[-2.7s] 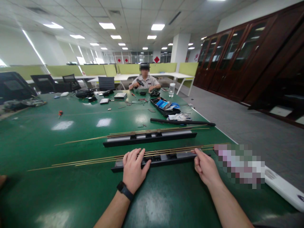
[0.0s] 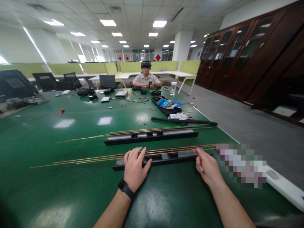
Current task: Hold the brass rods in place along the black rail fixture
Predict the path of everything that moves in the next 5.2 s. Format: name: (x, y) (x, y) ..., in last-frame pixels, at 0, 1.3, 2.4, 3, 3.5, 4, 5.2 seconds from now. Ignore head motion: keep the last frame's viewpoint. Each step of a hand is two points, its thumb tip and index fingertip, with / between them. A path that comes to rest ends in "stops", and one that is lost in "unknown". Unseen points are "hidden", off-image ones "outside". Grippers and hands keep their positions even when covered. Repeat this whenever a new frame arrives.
right hand: (196, 148)/(195, 152) (196, 148)/(194, 152) (196, 147)/(195, 152) (196, 147)/(194, 152) (195, 148)/(194, 151) (203, 146)/(203, 151) (191, 148)/(191, 152)

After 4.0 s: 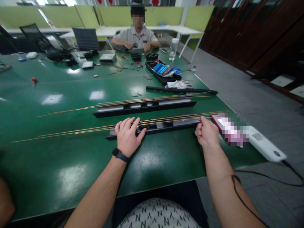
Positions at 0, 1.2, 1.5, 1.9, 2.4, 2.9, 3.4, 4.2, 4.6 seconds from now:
thin brass rod: (153, 124) (145, 125) (145, 124) (146, 124) (143, 124) (141, 125) stops
right hand: (200, 114)/(199, 119) (188, 116)/(187, 120) (194, 115)/(192, 120) (197, 115)/(194, 119) (190, 116)/(188, 120) stops

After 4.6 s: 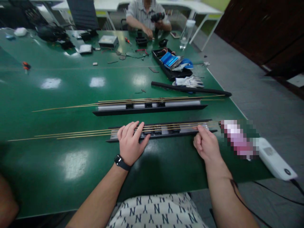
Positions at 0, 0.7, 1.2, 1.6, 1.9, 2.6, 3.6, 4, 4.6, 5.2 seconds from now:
thin brass rod: (144, 131) (145, 129) (145, 129) (145, 130) (144, 130) (144, 129) (151, 128) (149, 129) (144, 129) (143, 129)
right hand: (198, 125)/(194, 129) (197, 125)/(195, 129) (197, 125)/(194, 128) (198, 125)/(193, 128) (197, 125)/(194, 128) (197, 125)/(194, 128) (207, 123)/(205, 127) (203, 123)/(200, 127) (196, 125)/(194, 129) (195, 125)/(192, 128)

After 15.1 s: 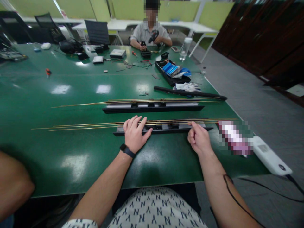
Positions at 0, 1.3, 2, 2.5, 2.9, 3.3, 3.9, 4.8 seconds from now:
thin brass rod: (141, 125) (138, 126) (137, 125) (134, 125) (134, 125) (136, 126) (136, 125) (130, 127)

